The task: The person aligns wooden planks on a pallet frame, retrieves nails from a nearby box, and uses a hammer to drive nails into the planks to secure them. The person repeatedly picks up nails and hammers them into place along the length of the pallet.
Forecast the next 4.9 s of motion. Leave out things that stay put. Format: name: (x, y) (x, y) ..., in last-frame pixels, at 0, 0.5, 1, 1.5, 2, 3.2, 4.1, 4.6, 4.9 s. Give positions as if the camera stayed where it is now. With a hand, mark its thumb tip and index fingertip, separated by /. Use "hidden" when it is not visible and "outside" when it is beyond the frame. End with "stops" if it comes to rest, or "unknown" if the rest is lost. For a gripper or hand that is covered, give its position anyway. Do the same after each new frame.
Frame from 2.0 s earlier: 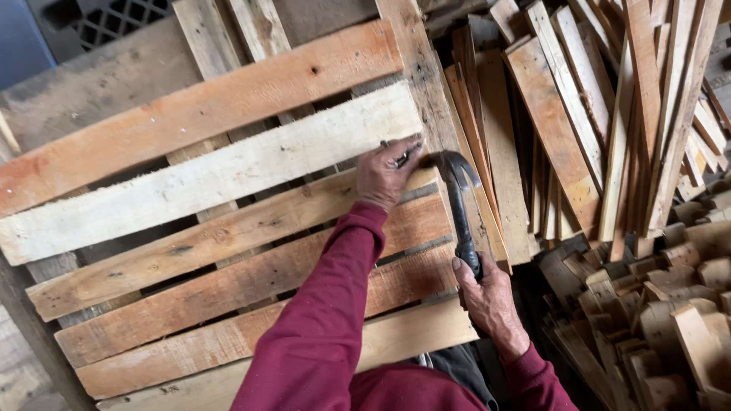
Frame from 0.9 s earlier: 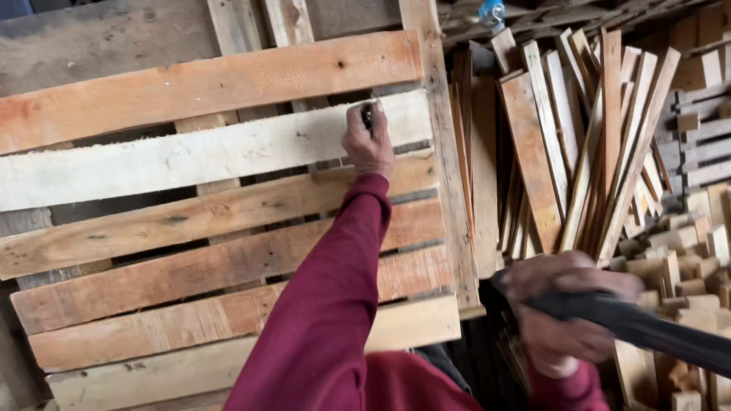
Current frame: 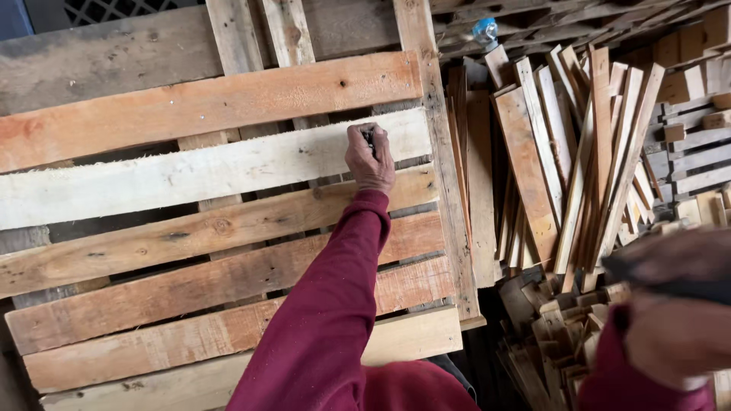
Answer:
claw hammer with black grip: (680, 283) (489, 217) (462, 193) (444, 188) (440, 192) (476, 168) (551, 168) (615, 167) (475, 160)
bunch of nails: (369, 138) (375, 135) (360, 131) (379, 154) (385, 116) (367, 112) (363, 106) (360, 102) (363, 96)
left hand: (379, 124)/(374, 127) (383, 126)/(382, 120) (378, 123)/(374, 130) (382, 126)/(382, 126) (406, 114)/(399, 118) (381, 95)/(382, 98) (367, 95)/(352, 72) (375, 87)/(374, 93) (379, 81)/(377, 90)
right hand: (718, 291)/(655, 265) (479, 265)/(477, 270) (455, 236)/(453, 240) (441, 221)/(446, 232) (438, 227)/(442, 233) (466, 202)/(462, 215) (728, 229)/(665, 208) (545, 213)/(516, 196) (471, 206)/(470, 217)

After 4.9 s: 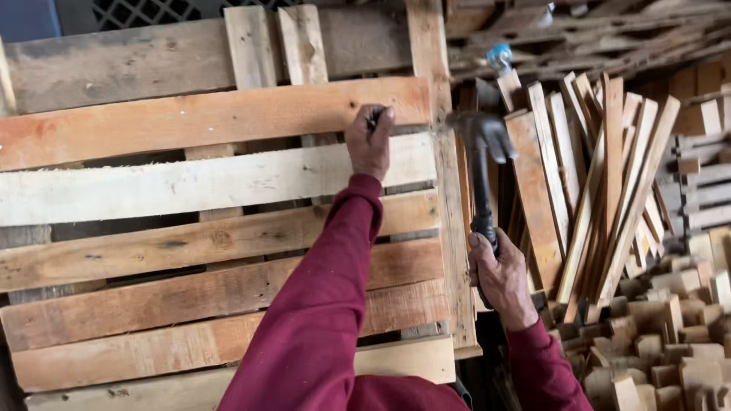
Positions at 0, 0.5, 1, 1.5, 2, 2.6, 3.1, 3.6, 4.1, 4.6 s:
claw hammer with black grip: (481, 192) (490, 223) (650, 288) (673, 284) (697, 267) (522, 239) (464, 275) (455, 282) (468, 283) (535, 319)
bunch of nails: (372, 120) (406, 163) (390, 155) (367, 127) (369, 129) (349, 127) (385, 249) (396, 223) (413, 216) (385, 181)
left hand: (390, 107)/(387, 115) (426, 163)/(421, 157) (404, 145)/(405, 136) (377, 116)/(371, 123) (379, 114)/(371, 125) (366, 121)/(367, 124) (384, 220)/(386, 221) (413, 221)/(411, 220) (428, 222)/(424, 219) (399, 171)/(392, 179)
right hand: (474, 238)/(472, 248) (481, 266)/(474, 270) (614, 307)/(605, 266) (675, 283)/(642, 265) (714, 269)/(666, 256) (488, 267)/(485, 266) (454, 316)/(452, 321) (449, 321)/(448, 330) (456, 329)/(455, 336) (492, 325)/(479, 321)

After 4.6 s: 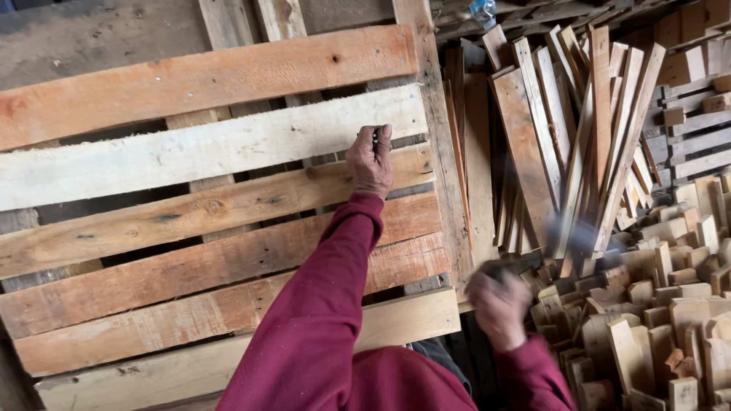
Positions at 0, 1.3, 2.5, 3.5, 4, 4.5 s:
claw hammer with black grip: (535, 258) (674, 279) (411, 152) stops
bunch of nails: (376, 138) (376, 137) (318, 269) (280, 229) (275, 235) (276, 234)
orange-brown plank: (223, 260) (223, 260) (223, 260) (256, 255) (263, 257) (264, 260)
orange plank with white streaks: (234, 308) (234, 308) (255, 304) (270, 312) stops
left hand: (389, 127)/(383, 136) (386, 129)/(381, 131) (325, 264)/(318, 264) (292, 226)/(286, 223) (288, 234)/(284, 225) (291, 235)/(286, 230)
right hand: (493, 267)/(479, 266) (630, 299)/(587, 267) (442, 267)/(446, 258) (423, 235)/(430, 229) (423, 237)/(425, 231) (426, 237)/(423, 234)

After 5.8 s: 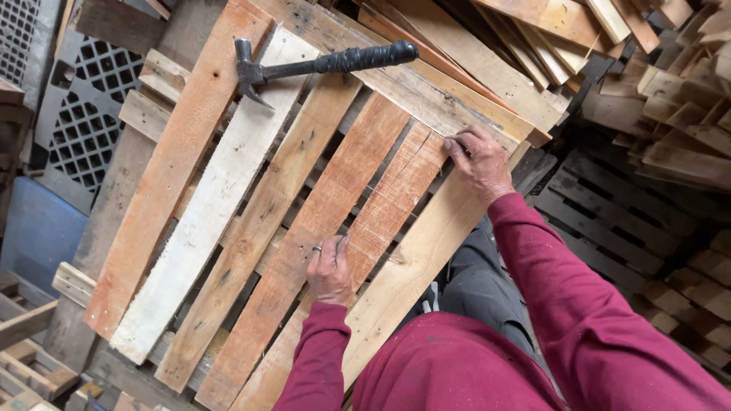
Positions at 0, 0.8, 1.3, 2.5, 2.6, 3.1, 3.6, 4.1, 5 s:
claw hammer with black grip: (321, 65) (321, 65) (319, 68) (489, 108) (505, 103) outside outside outside (493, 119)
bunch of nails: (323, 250) (360, 229) (388, 142) (389, 120) (384, 119) (348, 136) (351, 129) (356, 126) (392, 159)
orange plank with white streaks: (345, 268) (342, 278) (332, 294) stops
left hand: (345, 241)/(341, 239) (353, 207)/(355, 211) (395, 130)/(390, 129) (410, 108)/(406, 105) (394, 108)/(387, 97) (344, 123)/(347, 124) (345, 116)/(351, 120) (351, 114)/(354, 115) (397, 143)/(401, 143)
right hand: (446, 145)/(449, 145) (469, 128)/(464, 124) (354, 85)/(341, 49) (508, 148)/(512, 162) (519, 147)/(521, 159) outside/(681, 32) outside outside (524, 148)/(539, 160)

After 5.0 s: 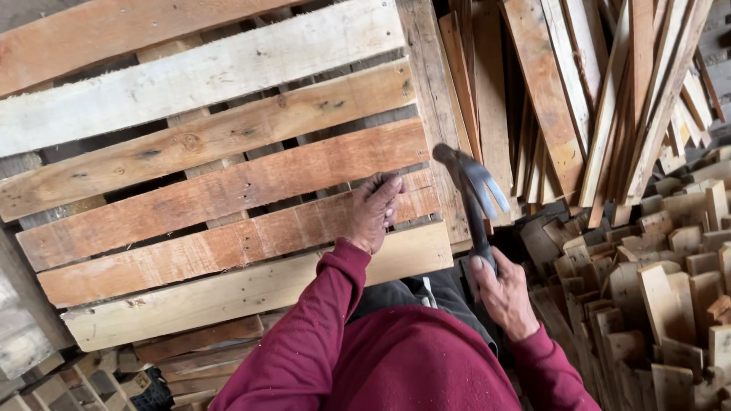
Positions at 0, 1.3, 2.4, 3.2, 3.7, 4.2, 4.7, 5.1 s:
claw hammer with black grip: (475, 223) (489, 258) (482, 233) (471, 230) (493, 223) (540, 217) (483, 220) (461, 195)
bunch of nails: (383, 188) (394, 181) (393, 176) (412, 176) (385, 169) (390, 172) (377, 158) (377, 151)
left hand: (397, 180)/(399, 182) (398, 175)/(402, 163) (415, 173)/(415, 176) (435, 186)/(432, 170) (393, 163)/(392, 161) (399, 160)/(392, 156) (390, 144)/(390, 156) (393, 145)/(395, 149)
right hand: (476, 260)/(477, 274) (497, 287)/(488, 300) (465, 277)/(462, 288) (468, 277)/(468, 290) (492, 273)/(484, 276) (525, 275)/(512, 278) (472, 265)/(470, 279) (451, 236)/(449, 246)

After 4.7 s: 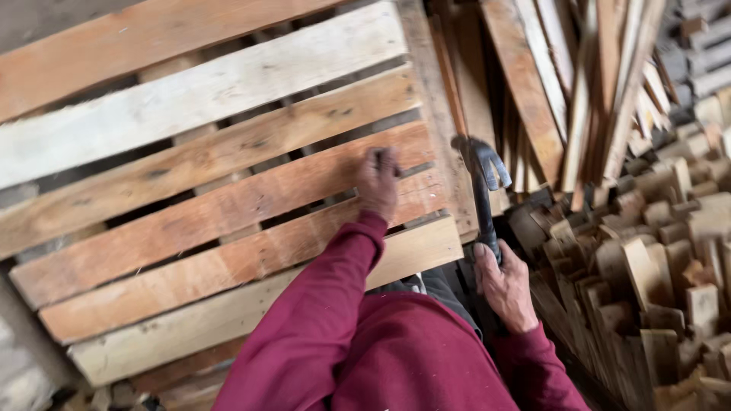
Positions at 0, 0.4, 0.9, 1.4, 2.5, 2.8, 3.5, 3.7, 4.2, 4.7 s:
claw hammer with black grip: (483, 211) (460, 189) (459, 205) (505, 183) (673, 174) (507, 173) (470, 180) (452, 176) (438, 303) (449, 315)
bunch of nails: (379, 160) (379, 153) (395, 133) (402, 136) (377, 127) (378, 120) (379, 197) (383, 216) (413, 220) (426, 226)
left hand: (391, 146)/(391, 157) (395, 146)/(396, 151) (413, 132)/(412, 126) (417, 135)/(419, 126) (380, 115)/(381, 108) (382, 113)/(382, 104) (375, 176)/(376, 178) (381, 191)/(385, 196) (421, 224)/(421, 225) (438, 237)/(440, 229)
right hand: (477, 253)/(475, 267) (455, 228)/(453, 238) (453, 242)/(453, 250) (501, 230)/(488, 232) (672, 233)/(634, 213) (502, 211)/(495, 227) (464, 212)/(465, 215) (458, 219)/(463, 227) (421, 334)/(417, 341) (427, 342)/(418, 347)

